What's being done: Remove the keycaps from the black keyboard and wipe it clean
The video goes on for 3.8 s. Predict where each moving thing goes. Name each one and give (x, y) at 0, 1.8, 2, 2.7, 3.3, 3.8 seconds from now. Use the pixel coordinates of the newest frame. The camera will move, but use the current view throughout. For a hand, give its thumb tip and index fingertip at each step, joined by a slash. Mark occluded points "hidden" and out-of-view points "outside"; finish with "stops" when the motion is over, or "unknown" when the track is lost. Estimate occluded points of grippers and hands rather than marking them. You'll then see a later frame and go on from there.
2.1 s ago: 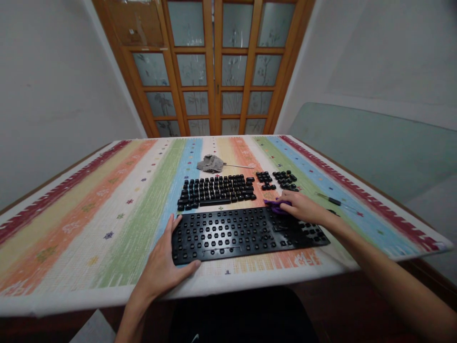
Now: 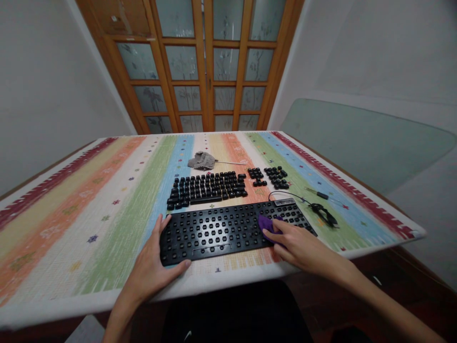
purple cleaning cloth: (266, 224) (222, 220) (230, 221) (198, 226) (171, 230) (180, 230)
right hand: (273, 242)/(263, 236) (246, 228)/(221, 231) (245, 217)/(228, 228) unknown

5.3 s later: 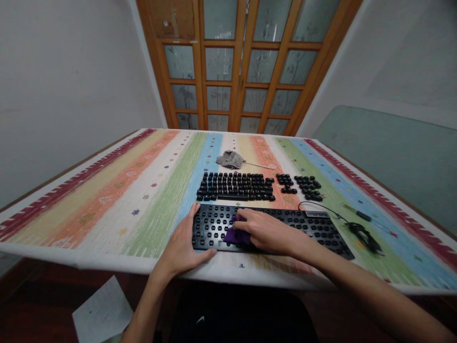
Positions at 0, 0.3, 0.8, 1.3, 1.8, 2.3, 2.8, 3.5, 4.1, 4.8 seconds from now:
purple cleaning cloth: (236, 234) (222, 218) (203, 219) (214, 218) (216, 228) (221, 226) (230, 227) (247, 225) (263, 225) (282, 228)
left hand: (213, 248)/(197, 203) (212, 248)/(197, 204) (211, 247)/(196, 203) (211, 247)/(211, 216) (211, 248)/(212, 224) (210, 248)/(213, 226) (211, 247)/(211, 220) stops
right hand: (249, 232)/(236, 234) (239, 219)/(218, 214) (210, 227)/(202, 225) (220, 226)/(215, 227) (218, 236)/(213, 225) (227, 226)/(222, 229) (239, 228)/(234, 231) (257, 228)/(247, 225) (271, 232)/(258, 229) (290, 234)/(279, 233)

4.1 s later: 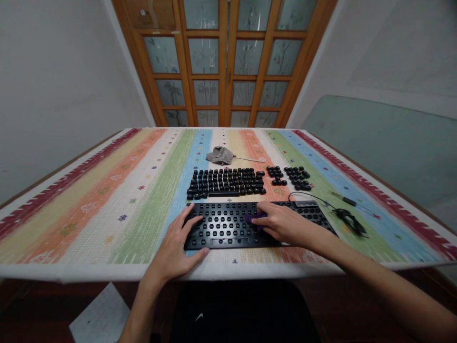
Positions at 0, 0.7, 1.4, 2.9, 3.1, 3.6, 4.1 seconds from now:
purple cleaning cloth: (255, 219) (274, 220) (270, 221) (259, 210) (258, 219) stops
right hand: (262, 226)/(251, 224) (281, 226)/(271, 225) (277, 226)/(272, 228) (270, 211)/(257, 209) (265, 221)/(255, 218) (261, 229)/(260, 234) (262, 223)/(253, 221)

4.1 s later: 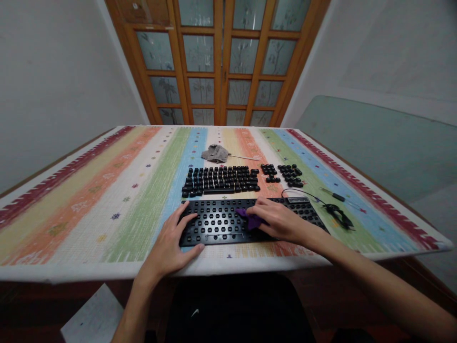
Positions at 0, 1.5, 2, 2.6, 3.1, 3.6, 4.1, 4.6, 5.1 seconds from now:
purple cleaning cloth: (249, 217) (242, 224) (218, 214) (184, 225) (189, 219) (182, 225) (190, 225) (201, 229) (207, 238)
left hand: (200, 242)/(197, 216) (200, 242)/(197, 216) (200, 242)/(192, 207) (198, 242)/(185, 202) stops
right hand: (255, 219)/(247, 216) (256, 226)/(250, 235) (230, 213)/(221, 210) (195, 236)/(193, 239) (197, 218)/(188, 218) (194, 239)/(183, 242) (204, 227)/(192, 229) (216, 230)/(205, 232) (225, 248)/(216, 255)

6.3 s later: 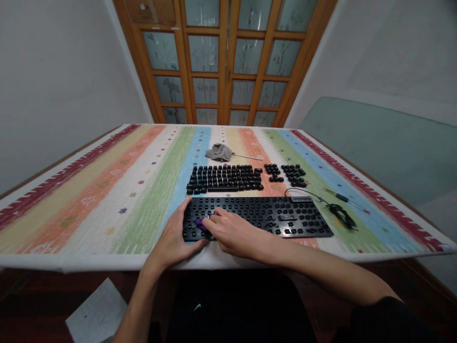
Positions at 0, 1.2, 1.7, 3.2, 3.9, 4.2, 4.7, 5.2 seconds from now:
purple cleaning cloth: (201, 224) (254, 205) (275, 193) (264, 220) (256, 227) (252, 226) (239, 227) (238, 226)
left hand: (205, 238)/(191, 198) (204, 237)/(191, 198) (204, 237)/(191, 199) (208, 231)/(206, 208) unknown
right hand: (218, 235)/(206, 231) (273, 205)/(258, 206) (278, 192)/(274, 193) (277, 220)/(272, 226) (273, 235)/(260, 234) (266, 229)/(261, 233) (247, 233)/(238, 234) (244, 229)/(238, 234)

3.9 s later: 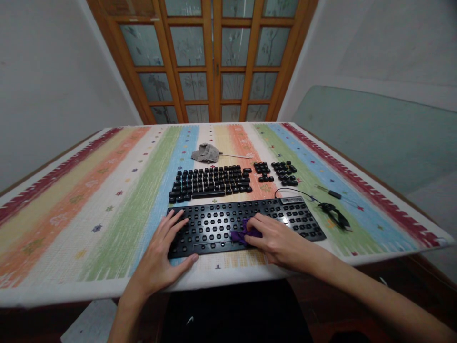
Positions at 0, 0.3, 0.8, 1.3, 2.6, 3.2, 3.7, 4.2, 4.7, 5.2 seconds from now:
purple cleaning cloth: (244, 235) (239, 235) (225, 237) (223, 236) (255, 230) (254, 235) (259, 233) (267, 226) (255, 234) (275, 227)
right hand: (262, 243)/(248, 243) (254, 238)/(248, 242) (234, 244)/(224, 245) (230, 240)/(224, 245) (270, 229)/(262, 231) (273, 238)/(257, 239) (273, 235)/(264, 238) (282, 225)/(270, 226) (270, 237)/(255, 239) (287, 229)/(278, 232)

